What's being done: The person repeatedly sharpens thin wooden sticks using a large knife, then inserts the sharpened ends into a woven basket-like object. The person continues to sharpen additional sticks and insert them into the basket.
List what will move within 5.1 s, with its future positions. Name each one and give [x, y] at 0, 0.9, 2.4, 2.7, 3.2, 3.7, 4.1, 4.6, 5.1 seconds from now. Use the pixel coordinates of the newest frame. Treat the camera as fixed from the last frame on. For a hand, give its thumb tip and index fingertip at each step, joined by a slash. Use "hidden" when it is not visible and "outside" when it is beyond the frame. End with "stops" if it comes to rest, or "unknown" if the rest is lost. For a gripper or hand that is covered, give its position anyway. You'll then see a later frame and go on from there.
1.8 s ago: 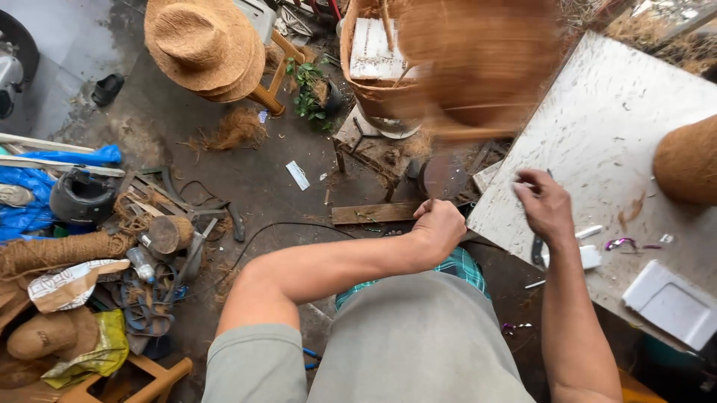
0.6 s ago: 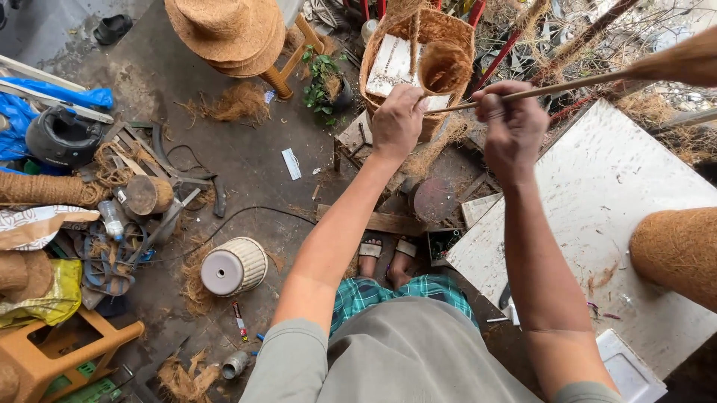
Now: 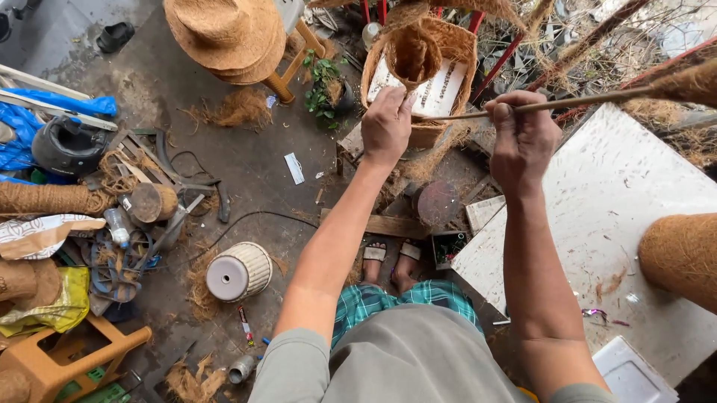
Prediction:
large coconut-fiber flower on a wooden stick: [633, 94] [555, 41] [504, 91] [518, 80] [509, 79] stops
left hand: [417, 98]/[410, 90] [416, 99]/[412, 97] [416, 116]/[413, 117] [417, 122]/[408, 110] [402, 180]/[390, 154] [414, 273]/[426, 262] [401, 257]/[407, 247] [397, 282]/[401, 271] [493, 323]/[497, 302]
right hand: [503, 97]/[500, 101] [456, 95]/[456, 99] [427, 124]/[434, 122] [429, 126]/[444, 108] [470, 202]/[479, 184] [644, 344]/[649, 336] outside outside [708, 167]/outside

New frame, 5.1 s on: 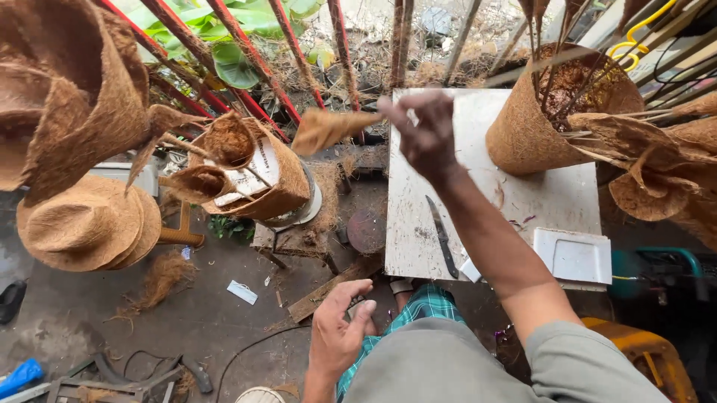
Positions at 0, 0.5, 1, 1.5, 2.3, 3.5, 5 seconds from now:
wooden stick with a small coconut-fiber cone: [409, 110] [346, 233] [326, 251] [259, 323] [260, 351] [230, 376] [230, 402]
large knife with a black handle: [441, 236] [441, 236] [441, 236] [441, 230] [427, 221] [343, 274] [308, 292]
left hand: [369, 301]/[368, 282] [378, 218]/[364, 189] [350, 201]/[359, 195] [315, 257]/[317, 259] [301, 275]/[308, 272] [291, 308]/[298, 306] [287, 314]/[296, 314]
right hand: [390, 107]/[384, 97] [320, 275]/[313, 272] [325, 317]/[319, 315] [443, 255]/[454, 240] [433, 245]/[440, 236] [352, 289]/[378, 276] [319, 301]/[346, 295]

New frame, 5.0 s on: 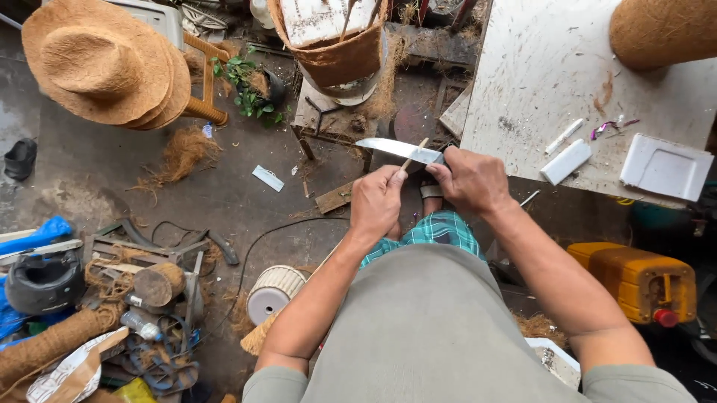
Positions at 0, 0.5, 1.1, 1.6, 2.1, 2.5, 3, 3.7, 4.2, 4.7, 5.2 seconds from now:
wooden stick with a small coconut-fiber cone: [334, 251] [399, 157] [400, 153] [415, 167] [324, 248] [320, 248] [333, 244] [321, 239] [325, 246] [339, 259] [337, 257]
large knife with a black handle: [417, 153] [431, 151] [425, 149] [427, 153] [424, 152] [493, 97] [414, 169] [501, 122] [418, 151] [415, 169] [470, 142]
left hand: [401, 171]/[408, 173] [395, 165]/[402, 168] [396, 165]/[403, 168] [411, 177]/[416, 179] [393, 173]/[400, 174] [384, 188]/[388, 189] [405, 178]/[404, 179] [384, 179]/[386, 175] [399, 181]/[396, 179] [397, 180]/[402, 184] [398, 196]/[399, 199]
right hand: [430, 164]/[455, 164] [441, 165]/[463, 171] [435, 164]/[459, 173] [441, 167]/[462, 168] [444, 168]/[469, 169] [502, 145]/[517, 147] [426, 181]/[449, 180] [529, 152]/[533, 160] [444, 164]/[464, 167] [434, 184]/[457, 186] [489, 172]/[499, 175]

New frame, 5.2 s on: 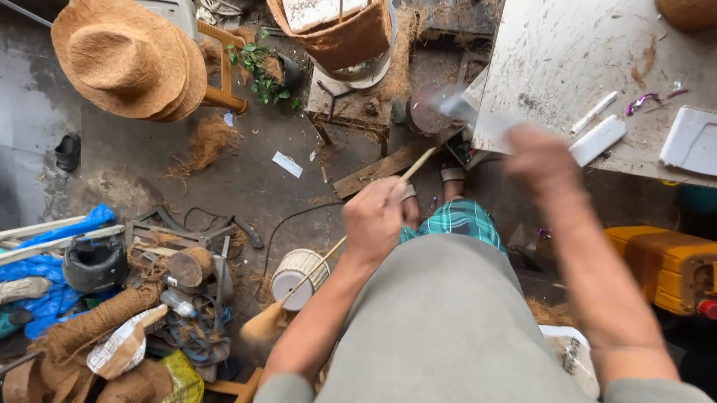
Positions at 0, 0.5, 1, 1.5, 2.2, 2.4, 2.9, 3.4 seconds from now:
wooden stick with a small coconut-fiber cone: [338, 245] [397, 169] [382, 176] [413, 163] [340, 252] [339, 255] [338, 244] [329, 243]
large knife with a black handle: [479, 121] [403, 159] [544, 91] [412, 161] [427, 161] [418, 162] [420, 160] [468, 134]
left hand: [398, 182]/[401, 184] [394, 173]/[402, 181] [371, 184]/[382, 193] [402, 176]/[411, 188] [402, 179]/[404, 190] [403, 182]/[404, 193] [399, 178]/[398, 186] [391, 181]/[391, 190]
right hand: [501, 152]/[514, 155] [427, 173]/[455, 170] [551, 115]/[563, 126] [434, 179]/[461, 178] [452, 178]/[479, 178] [442, 179]/[468, 178] [446, 176]/[475, 179] [503, 153]/[518, 168]

